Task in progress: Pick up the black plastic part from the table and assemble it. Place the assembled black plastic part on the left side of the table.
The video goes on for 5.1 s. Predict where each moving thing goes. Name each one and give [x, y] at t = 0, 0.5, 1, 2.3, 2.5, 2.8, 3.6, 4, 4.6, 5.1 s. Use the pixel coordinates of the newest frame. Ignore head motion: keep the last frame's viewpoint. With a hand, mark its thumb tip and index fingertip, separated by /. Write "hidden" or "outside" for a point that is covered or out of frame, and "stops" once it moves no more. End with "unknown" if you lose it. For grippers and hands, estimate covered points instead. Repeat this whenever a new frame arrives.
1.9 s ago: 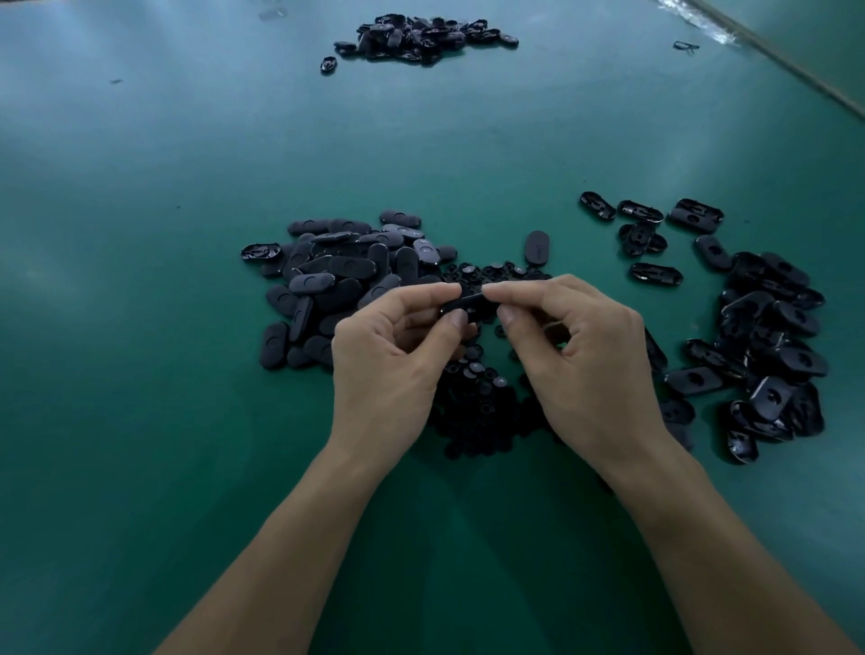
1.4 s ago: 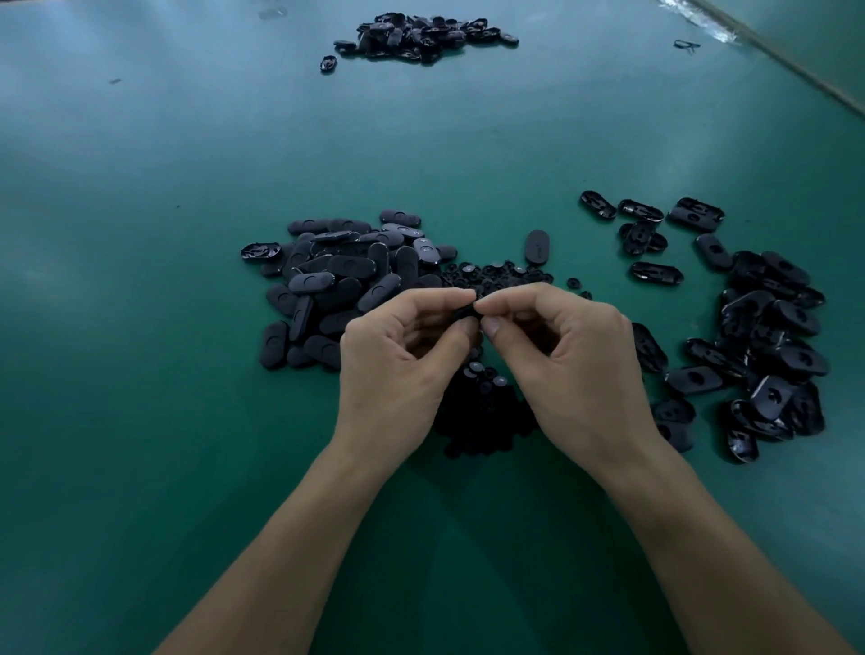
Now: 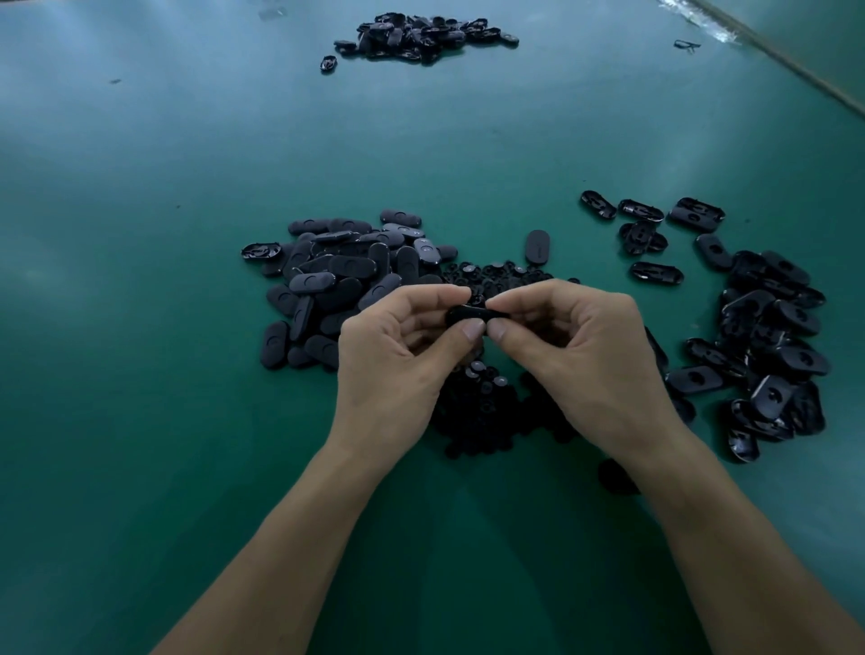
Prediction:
black oval plastic part: [474, 313] [474, 315] [472, 319] [358, 265] stops
black oval plastic part: [657, 273] [657, 273] [657, 273] hidden hidden [594, 252] [477, 297] [462, 296] [464, 299] [468, 302]
left hand: [481, 327]/[471, 293] [478, 327]/[473, 296] [477, 328]/[471, 303] [420, 290]/[346, 240] [426, 291]/[405, 250] [456, 298]/[460, 285] [455, 307]/[460, 287] [445, 302]/[448, 283] [449, 304]/[453, 285] [455, 311]/[456, 282]
right hand: [487, 324]/[486, 304] [484, 324]/[485, 314] [488, 325]/[485, 317] [632, 265]/[619, 265] [640, 257]/[622, 256] [610, 220]/[598, 199] [509, 293]/[503, 280] [501, 317]/[505, 307] [526, 284]/[518, 296] [512, 297]/[493, 281]

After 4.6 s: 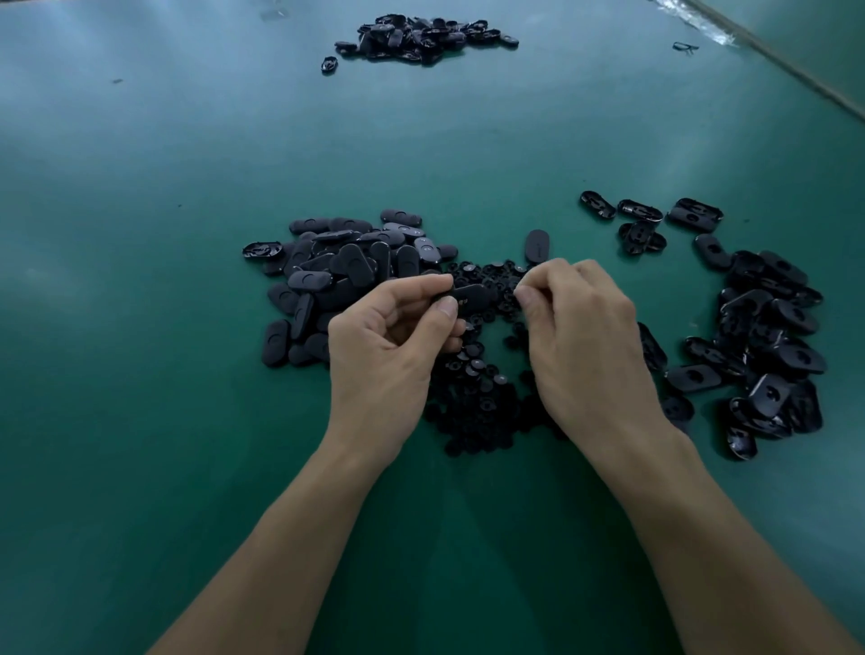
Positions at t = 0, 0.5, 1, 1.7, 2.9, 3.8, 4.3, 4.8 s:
black oval plastic part: [465, 297] [468, 301] [469, 306] [455, 305] [467, 313] [393, 257] [401, 259] [410, 262]
black oval plastic part: [638, 239] [638, 239] [638, 239] [638, 239] [638, 239] [621, 241] [615, 242] [477, 302]
left hand: [450, 303]/[453, 283] [455, 310]/[456, 281] [468, 318]/[471, 288] [463, 312]/[464, 288] [475, 324]/[468, 296] [425, 291]/[362, 239] [432, 295]/[405, 245] [463, 305]/[459, 278]
right hand: [526, 283]/[517, 296] [512, 296]/[493, 280] [489, 305]/[480, 291] [473, 321]/[464, 300] [482, 319]/[481, 305] [593, 263]/[599, 223] [645, 240]/[612, 222] [486, 293]/[473, 272]

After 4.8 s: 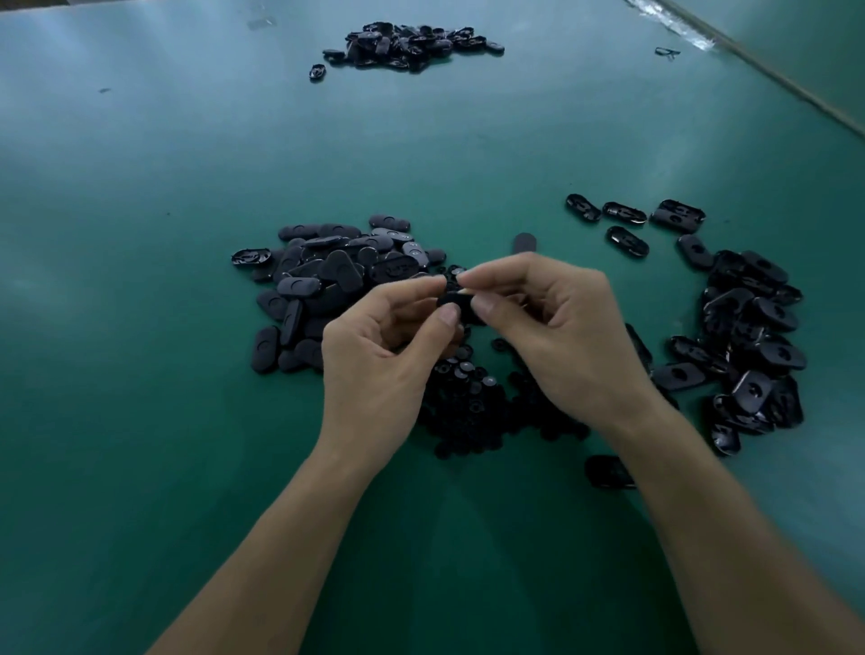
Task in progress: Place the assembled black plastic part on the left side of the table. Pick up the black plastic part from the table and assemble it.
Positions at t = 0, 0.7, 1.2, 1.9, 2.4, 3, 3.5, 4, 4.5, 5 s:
black oval plastic part: [462, 305] [446, 306] [450, 302] [430, 287] [442, 290] [443, 293] [450, 308] [452, 303] [454, 308] [460, 305]
left hand: [450, 308]/[445, 282] [447, 312]/[438, 285] [452, 309]/[439, 276] [437, 303]/[412, 256] [437, 304]/[434, 264] [439, 305]/[437, 279] [456, 320]/[456, 295] [453, 320]/[455, 294] [457, 323]/[459, 297] [460, 324]/[462, 299]
right hand: [472, 296]/[458, 276] [473, 301]/[462, 290] [474, 302]/[468, 293] [467, 328]/[470, 321] [464, 325]/[461, 323] [487, 291]/[490, 313] [468, 309]/[461, 290] [464, 319]/[459, 311] [472, 310]/[460, 299] [475, 308]/[484, 310]

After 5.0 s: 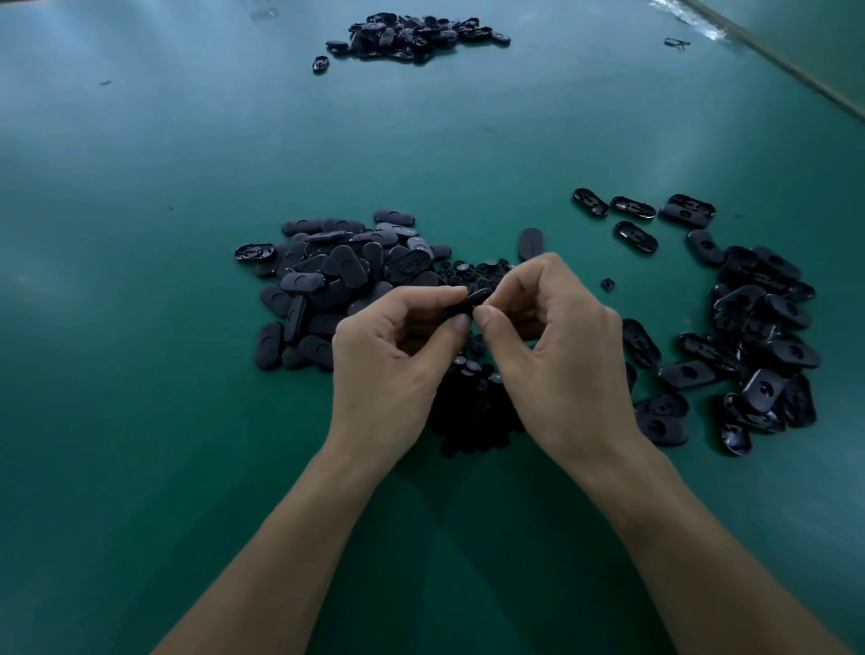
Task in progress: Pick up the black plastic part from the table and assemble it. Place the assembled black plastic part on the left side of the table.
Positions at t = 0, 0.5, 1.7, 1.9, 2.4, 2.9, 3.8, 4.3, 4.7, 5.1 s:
black oval plastic part: [468, 301] [453, 297] [469, 312] [466, 315] [445, 293] [369, 262] [363, 266] stops
black oval plastic part: [635, 236] [635, 236] [635, 236] [635, 236] [635, 236] [575, 260] [464, 304] [456, 301] [452, 300] [461, 297]
left hand: [466, 321]/[469, 295] [461, 312]/[456, 290] [474, 328]/[465, 296] [472, 327]/[461, 298] [438, 298]/[436, 275] [417, 290]/[347, 239] [452, 303]/[448, 277] [434, 294]/[438, 279] [430, 294]/[436, 286] [438, 298]/[443, 286]
right hand: [482, 304]/[492, 307] [471, 310]/[472, 309] [484, 321]/[478, 318] [482, 321]/[475, 314] [519, 267]/[505, 249] [632, 263]/[617, 231] [485, 301]/[478, 283] [495, 312]/[496, 281] [497, 306]/[494, 304] [489, 288]/[476, 271]

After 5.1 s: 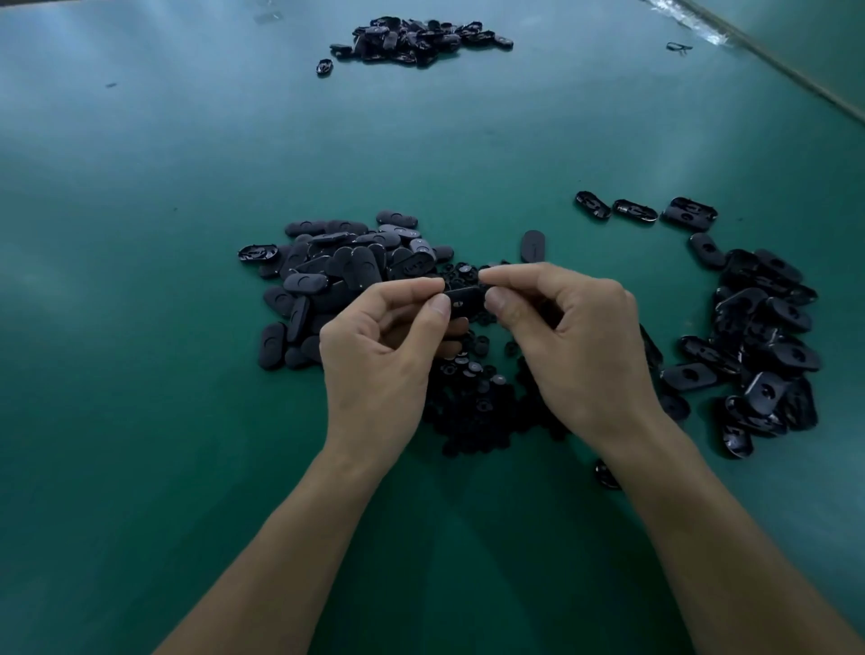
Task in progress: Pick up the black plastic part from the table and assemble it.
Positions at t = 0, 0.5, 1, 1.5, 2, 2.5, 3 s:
left hand: [440, 299]/[445, 287] [451, 310]/[455, 288] [456, 313]/[457, 286] [456, 316]/[457, 292] [461, 314]/[458, 288] [463, 315]/[459, 286] [468, 319]/[461, 292]
right hand: [491, 290]/[478, 273] [469, 309]/[463, 298] [471, 305]/[468, 300] [466, 309]/[457, 300] [474, 312]/[466, 277] [475, 316]/[474, 291] [477, 314]/[475, 300]

